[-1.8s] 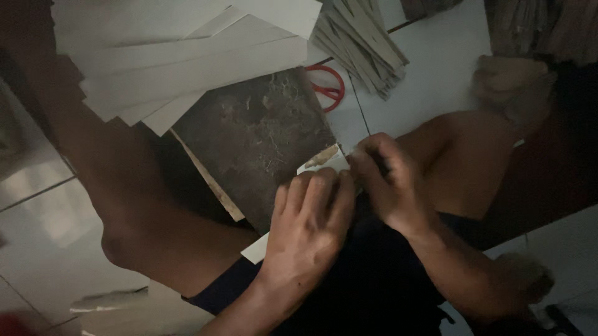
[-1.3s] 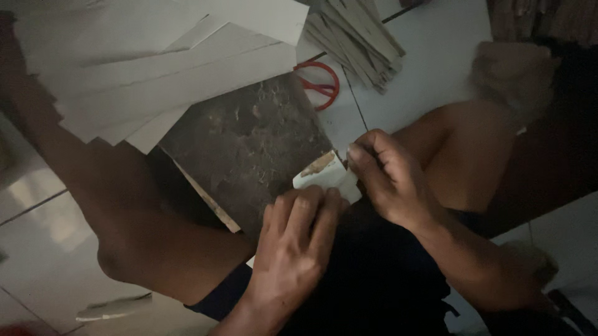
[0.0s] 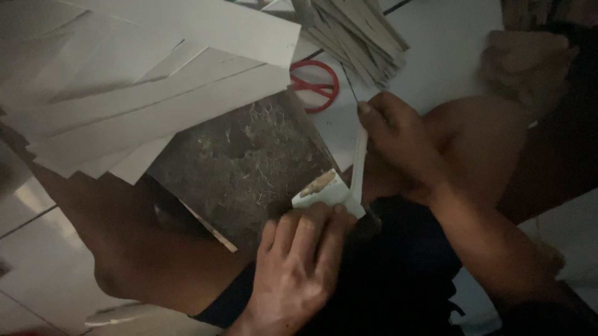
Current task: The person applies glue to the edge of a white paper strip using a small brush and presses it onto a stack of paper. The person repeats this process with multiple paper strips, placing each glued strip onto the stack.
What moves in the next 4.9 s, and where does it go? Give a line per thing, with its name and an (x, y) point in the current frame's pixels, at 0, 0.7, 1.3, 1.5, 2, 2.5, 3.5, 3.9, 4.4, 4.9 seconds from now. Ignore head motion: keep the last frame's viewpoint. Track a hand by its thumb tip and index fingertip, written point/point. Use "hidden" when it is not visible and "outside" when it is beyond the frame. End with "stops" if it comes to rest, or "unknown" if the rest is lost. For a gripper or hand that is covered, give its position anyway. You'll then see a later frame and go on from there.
white paper strip: (359, 173) (392, 115) (376, 213) (303, 225) (236, 260) (232, 263) (342, 204) (349, 201) (351, 191) (352, 185)
left hand: (343, 233)/(339, 211) (342, 227)/(354, 198) (333, 262)/(352, 214) (302, 250)/(322, 214) (327, 240)/(329, 213) (322, 243)/(328, 218) (324, 239)/(333, 215) (327, 241)/(333, 217) stops
right hand: (361, 108)/(365, 118) (434, 70)/(431, 69) (361, 308)/(372, 282) (369, 205)/(359, 186) (370, 204)/(350, 194) (356, 209)/(351, 203) (352, 173)/(350, 183) (354, 161)/(355, 171) (354, 144)/(355, 155) (349, 132)/(349, 142)

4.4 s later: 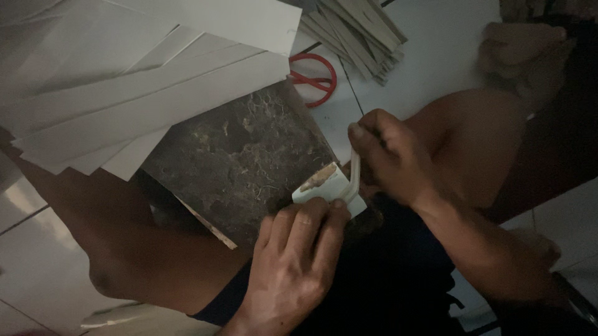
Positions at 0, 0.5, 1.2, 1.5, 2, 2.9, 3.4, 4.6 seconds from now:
white paper strip: (354, 179) (355, 172) (355, 168) (353, 166) (353, 165) (378, 20) hidden hidden
left hand: (331, 231)/(340, 205) (333, 228)/(340, 206) (336, 229)/(346, 207) (338, 225)/(344, 207) (344, 220)/(351, 204) (354, 222)/(361, 213) (206, 112)/(198, 49) outside
right hand: (357, 130)/(357, 143) (351, 118)/(351, 130) (349, 109)/(352, 121) (347, 105)/(350, 118) (352, 104)/(354, 116) (431, 46)/(430, 43) (418, 81)/(419, 74) (195, 101)/outside

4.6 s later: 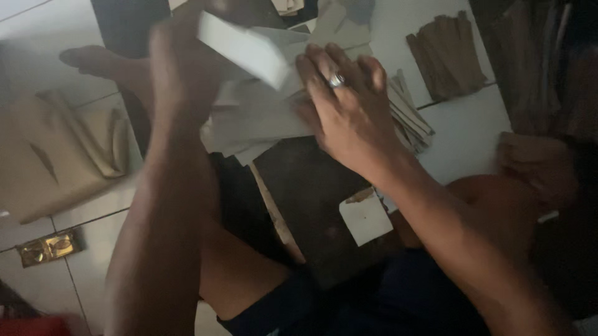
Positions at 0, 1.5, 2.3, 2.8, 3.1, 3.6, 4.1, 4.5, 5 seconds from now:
white paper strip: (243, 49) (265, 229) (266, 248) (355, 213) (359, 213) (362, 212) stops
left hand: (215, 36)/(212, 15) (337, 227)/(343, 201) (334, 231)/(344, 212) (338, 231)/(348, 213) (345, 233)/(346, 217) (344, 235)/(345, 220) (343, 240)/(345, 224) (348, 240)/(350, 225) (355, 235)/(356, 221)
right hand: (293, 106)/(297, 54) (374, 211)/(361, 198) (375, 203)/(369, 193) (363, 194)/(361, 200) (367, 189)/(365, 201) (368, 181)/(367, 192) (371, 175)/(370, 188) (373, 170)/(373, 182) (378, 173)/(379, 184)

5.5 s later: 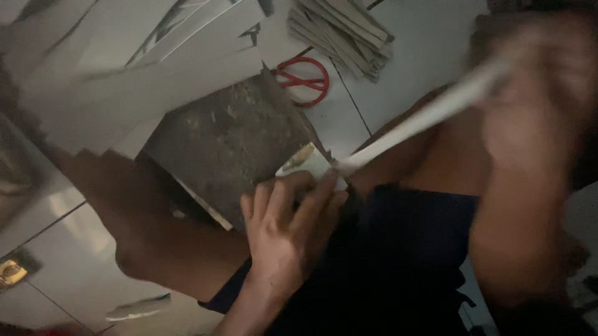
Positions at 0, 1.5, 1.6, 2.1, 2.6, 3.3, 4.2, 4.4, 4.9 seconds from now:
white paper strip: (420, 119) (217, 235) (216, 237) (241, 262) (327, 181) (336, 173) (336, 164) (335, 163) (335, 159)
left hand: (340, 200)/(334, 176) (302, 217)/(308, 193) (300, 221)/(306, 196) (312, 206)/(318, 180) (311, 210)/(317, 185) (317, 211)/(321, 191) (314, 214)/(321, 192) (317, 214)/(322, 192) (321, 209)/(325, 185)
right hand: (524, 54)/(519, 50) (337, 183)/(329, 181) (336, 185)/(327, 184) (334, 164)/(333, 163) (333, 153)/(331, 162) (335, 134)/(337, 143) (331, 115)/(335, 126) (329, 111)/(335, 124) (331, 108)/(336, 120)

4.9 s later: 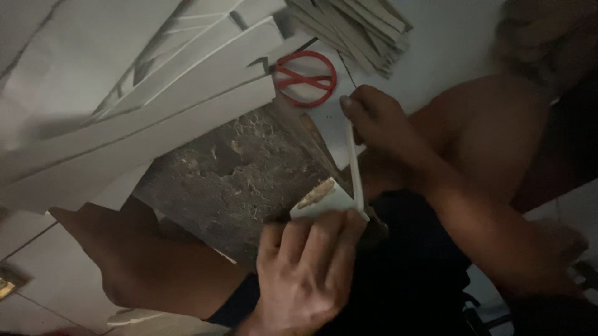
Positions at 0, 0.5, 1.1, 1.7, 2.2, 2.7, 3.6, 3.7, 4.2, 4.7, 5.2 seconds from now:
white paper strip: (355, 168) (468, 17) hidden hidden hidden hidden hidden hidden hidden hidden hidden
white paper strip: hidden hidden hidden (252, 187) (222, 295) (227, 291) (260, 306) (262, 306) (346, 213) (352, 206) (355, 191)
left hand: (347, 237)/(352, 211) (345, 239)/(361, 206) (285, 207)/(269, 176) (238, 259)/(216, 218) (318, 253)/(304, 231) (320, 248)/(319, 230) (330, 247)/(334, 221) (332, 245)/(336, 225) (339, 245)/(331, 227) (337, 247)/(337, 230) (336, 249)/(339, 231)
right hand: (345, 102)/(350, 113) outside (391, 63)/(394, 43) (329, 155)/(310, 156) (356, 223)/(346, 218) (364, 205)/(343, 202) (350, 191)/(352, 186) (348, 189)/(349, 187) (351, 174)/(352, 183) (351, 158)/(353, 166) (348, 135)/(352, 143)

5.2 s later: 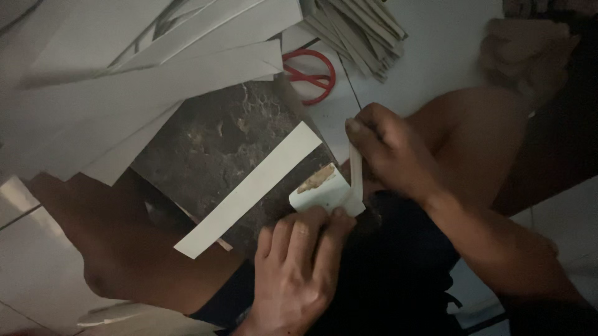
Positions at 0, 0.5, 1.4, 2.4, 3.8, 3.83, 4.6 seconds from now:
white paper strip: (356, 179) (357, 171) (360, 157) (273, 238) (221, 278) (221, 284) (338, 215)
left hand: (337, 234)/(341, 215) (341, 239)/(344, 216) (356, 235)/(355, 211) (301, 255)/(305, 234) (310, 251)/(321, 226) (311, 250)/(322, 225) (319, 249)/(327, 224)
right hand: (351, 125)/(353, 136) (349, 109)/(349, 122) (364, 89)/(364, 98) (362, 214)/(355, 203) (363, 207)/(345, 201) (366, 206)/(348, 197) (345, 183)/(342, 190)

